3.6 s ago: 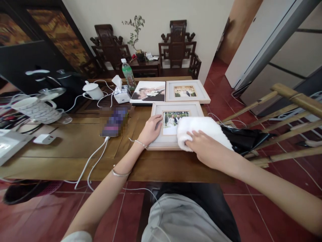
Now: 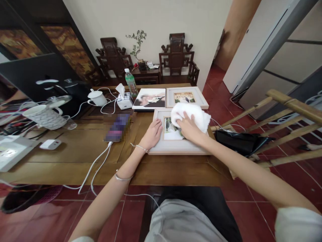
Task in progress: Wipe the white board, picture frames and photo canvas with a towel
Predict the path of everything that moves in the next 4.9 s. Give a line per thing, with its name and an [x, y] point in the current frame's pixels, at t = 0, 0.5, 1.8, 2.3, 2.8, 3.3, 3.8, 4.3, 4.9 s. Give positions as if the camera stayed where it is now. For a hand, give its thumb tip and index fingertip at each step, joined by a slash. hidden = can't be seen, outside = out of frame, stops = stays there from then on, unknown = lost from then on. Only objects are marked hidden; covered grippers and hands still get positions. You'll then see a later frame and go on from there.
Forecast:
white fluffy towel: [191, 116] [190, 143] [216, 142] stops
picture frame with green garden photo: [178, 128] [178, 128] hidden [212, 91] [221, 91] [232, 86] [234, 58] [198, 88] [185, 97]
picture frame with golden wedding photo: [184, 97] [184, 97] [184, 97] [184, 97] [186, 95] [190, 94] [189, 86] [176, 128] [173, 127]
left hand: [162, 126]/[164, 121] [160, 125]/[159, 114] unknown
right hand: [184, 127]/[174, 123] [194, 156]/[180, 162] [248, 92]/[228, 100] [241, 105]/[242, 98] [252, 107]/[252, 98] [266, 106]/[266, 94] [277, 84]/[281, 74] [220, 95]/[220, 93] [204, 104]/[204, 101]

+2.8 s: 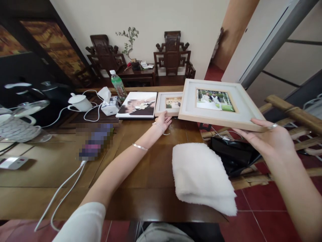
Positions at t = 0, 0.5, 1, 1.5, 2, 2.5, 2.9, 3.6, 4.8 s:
picture frame with green garden photo: [214, 100] [226, 96] [228, 65] [189, 96] [176, 104] stops
picture frame with golden wedding photo: [174, 104] [179, 103] [168, 102] [154, 152] [153, 145] [154, 146] [155, 144] [156, 143] [157, 146]
left hand: [167, 111]/[167, 111] [168, 109]/[169, 108] [136, 117]/[138, 110] [122, 180]/[116, 183] [128, 172]/[127, 173] [127, 169]/[129, 165] [128, 164]/[129, 163] [130, 163]/[129, 160] [132, 163]/[134, 158]
right hand: [250, 122]/[250, 110] [266, 122]/[266, 107] [280, 97]/[286, 86] [213, 103]/[214, 101] [197, 112]/[198, 108] [195, 111]/[196, 111] unknown

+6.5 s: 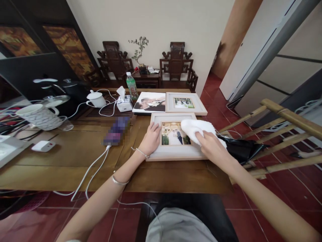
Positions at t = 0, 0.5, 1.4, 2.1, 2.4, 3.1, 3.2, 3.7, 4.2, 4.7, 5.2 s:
white fluffy towel: [202, 132] [169, 114] [204, 132] [209, 117] [197, 120] [207, 123] [204, 126] [206, 129] [203, 121] [215, 152] [196, 118]
right hand: [206, 141]/[194, 137] [162, 123]/[160, 123] [202, 144]/[194, 142] [209, 116]/[206, 114] [193, 124]/[192, 124] [202, 120]/[205, 120] [197, 128]/[194, 128] [201, 137]/[192, 136] [200, 128]/[191, 126] [212, 163]/[199, 162] [189, 125]/[181, 123]

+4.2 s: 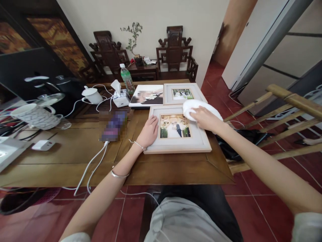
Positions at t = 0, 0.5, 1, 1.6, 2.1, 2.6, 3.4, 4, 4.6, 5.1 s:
white fluffy towel: [202, 112] [215, 143] [195, 109] [198, 128] [197, 127] [196, 116] [196, 129] [196, 135] [189, 107] [191, 139]
right hand: [200, 119]/[191, 117] [212, 155]/[198, 154] [189, 117]/[180, 115] [192, 135]/[180, 134] [193, 136]/[184, 138] [192, 123]/[181, 120] [198, 137]/[180, 135] [194, 145]/[182, 149] [185, 117]/[175, 115] [192, 150]/[177, 154]

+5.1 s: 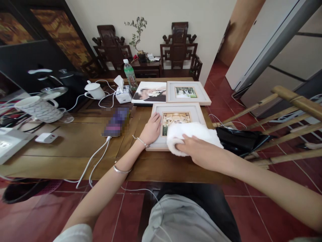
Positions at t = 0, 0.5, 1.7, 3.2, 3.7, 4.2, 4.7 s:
white fluffy towel: [193, 138] [189, 109] [186, 131] [204, 104] [217, 130] [214, 120] [203, 137]
left hand: [160, 123]/[163, 117] [160, 123]/[163, 117] [159, 123]/[163, 117] [154, 127]/[163, 118] stops
right hand: [195, 149]/[179, 152] [186, 119]/[175, 118] [184, 141]/[169, 143] [200, 111]/[191, 113] [218, 140]/[204, 142] [211, 129]/[200, 132] [197, 147]/[186, 150]

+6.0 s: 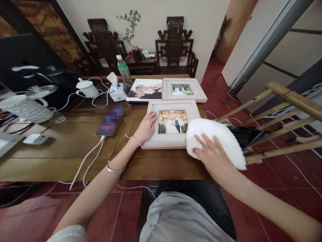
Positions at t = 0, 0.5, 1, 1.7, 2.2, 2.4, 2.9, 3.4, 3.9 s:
white fluffy towel: [214, 141] [194, 102] [202, 138] [193, 119] [187, 123] [185, 103] [186, 137] [178, 104] [177, 136]
right hand: [202, 153]/[193, 152] [190, 110]/[182, 109] [203, 152]/[189, 155] [188, 130]/[178, 130] [184, 134]/[172, 134] [180, 113]/[172, 111] [185, 150]/[173, 156] [175, 115]/[165, 112] [173, 147]/[164, 152]

